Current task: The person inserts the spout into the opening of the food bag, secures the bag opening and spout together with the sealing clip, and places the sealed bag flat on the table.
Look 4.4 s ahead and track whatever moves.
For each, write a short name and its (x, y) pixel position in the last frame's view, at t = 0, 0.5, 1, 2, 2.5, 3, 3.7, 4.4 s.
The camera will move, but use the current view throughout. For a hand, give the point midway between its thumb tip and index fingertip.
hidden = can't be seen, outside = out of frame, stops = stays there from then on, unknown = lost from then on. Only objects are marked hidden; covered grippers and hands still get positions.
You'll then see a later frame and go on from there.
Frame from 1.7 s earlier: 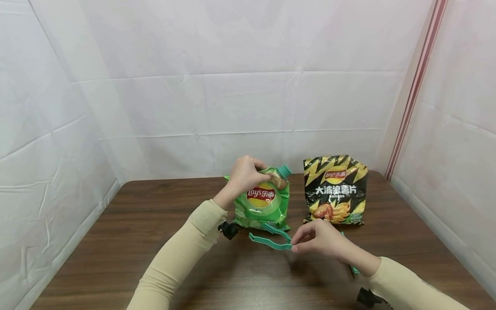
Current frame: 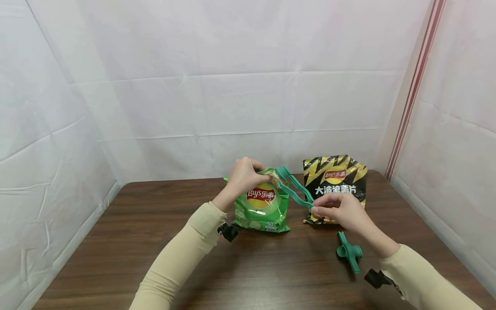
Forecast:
teal sealing clip: (297, 191) (290, 185) (283, 178) (276, 172) stops
right hand: (305, 205) (298, 198) (290, 191) (282, 186) (282, 185) stops

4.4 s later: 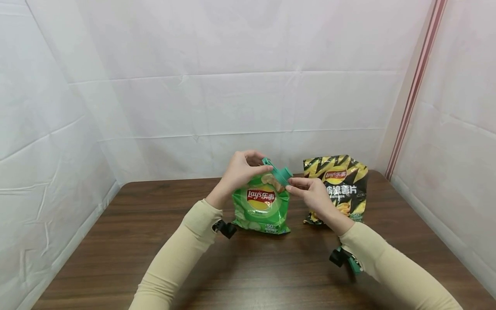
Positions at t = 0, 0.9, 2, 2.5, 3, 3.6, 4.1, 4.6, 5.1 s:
left hand: (265, 165) (264, 165) (267, 165) (267, 166) (261, 166) (239, 177) (235, 192) (230, 192) (226, 190)
right hand: (280, 182) (271, 178) (272, 178) (272, 179) (273, 178) (275, 190) (271, 204) (271, 202) (270, 199)

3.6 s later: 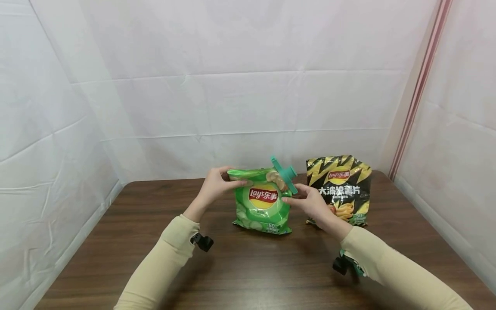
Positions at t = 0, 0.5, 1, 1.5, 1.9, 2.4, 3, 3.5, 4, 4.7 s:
green Lay's chip bag: (263, 201) (262, 203) (261, 202) (257, 200) (253, 199) (252, 198) (251, 198) (248, 198) stops
teal sealing clip: (284, 175) (283, 177) (283, 176) (279, 172) (274, 170) (272, 170) (270, 171) (268, 174) (265, 176) (265, 178)
teal plastic spout: (291, 172) (290, 175) (290, 173) (285, 169) (281, 168) (277, 167) (274, 170) (272, 172) (270, 176) (268, 178)
left hand: (241, 178) (238, 192) (232, 192) (229, 190) (226, 189) (227, 196) (226, 196) (223, 196) (222, 194) (222, 192)
right hand: (278, 190) (274, 204) (273, 202) (273, 199) (269, 197) (268, 194) (267, 193) stops

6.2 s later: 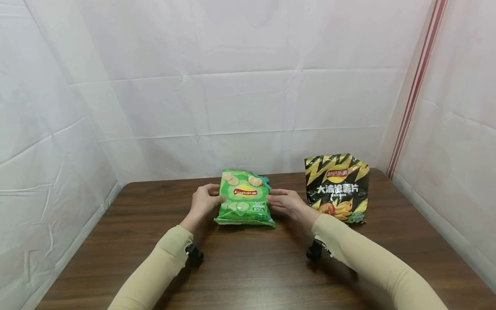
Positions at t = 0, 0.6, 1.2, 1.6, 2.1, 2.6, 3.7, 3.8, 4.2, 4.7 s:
left hand: (220, 190) (225, 184) (241, 187) (251, 192) (262, 196) (273, 201) (283, 207) stops
right hand: (264, 192) (267, 191) (282, 195) (294, 199) (312, 207) (326, 214) (341, 237) stops

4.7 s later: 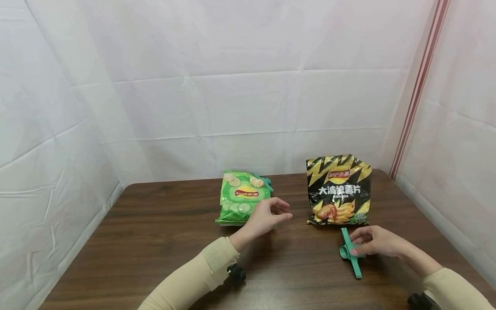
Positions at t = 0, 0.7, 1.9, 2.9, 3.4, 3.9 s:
teal sealing clip: (351, 252) (347, 246) (324, 228) (315, 226) (318, 223) (318, 220)
teal plastic spout: (350, 251) (345, 246) (324, 228) (316, 225) (319, 221) (321, 218)
left hand: (284, 208) (284, 209) (293, 203) (296, 209) stops
right hand: (340, 240) (336, 236) (315, 221) (306, 221) (310, 216) (316, 209)

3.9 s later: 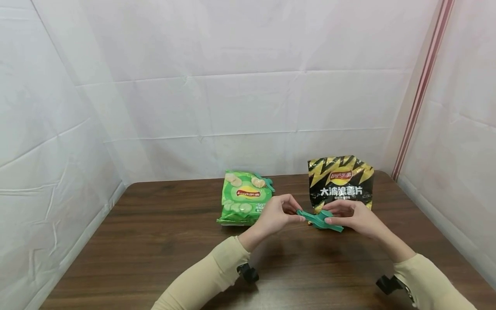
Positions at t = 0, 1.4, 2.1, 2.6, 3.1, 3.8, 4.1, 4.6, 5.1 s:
teal sealing clip: (319, 221) (324, 226) (322, 226) (319, 228) (318, 236) (318, 244) (319, 244) (324, 242) (326, 243)
teal plastic spout: (322, 219) (325, 220) (325, 222) (322, 223) (319, 229) (318, 235) (323, 235) (331, 231) (335, 228)
left hand: (296, 211) (295, 213) (293, 216) (293, 222) (292, 228) (292, 236) (293, 238) (297, 240) (296, 243)
right hand: (317, 210) (316, 214) (315, 216) (312, 217) (308, 223) (307, 227) (314, 223) (324, 218) (329, 216)

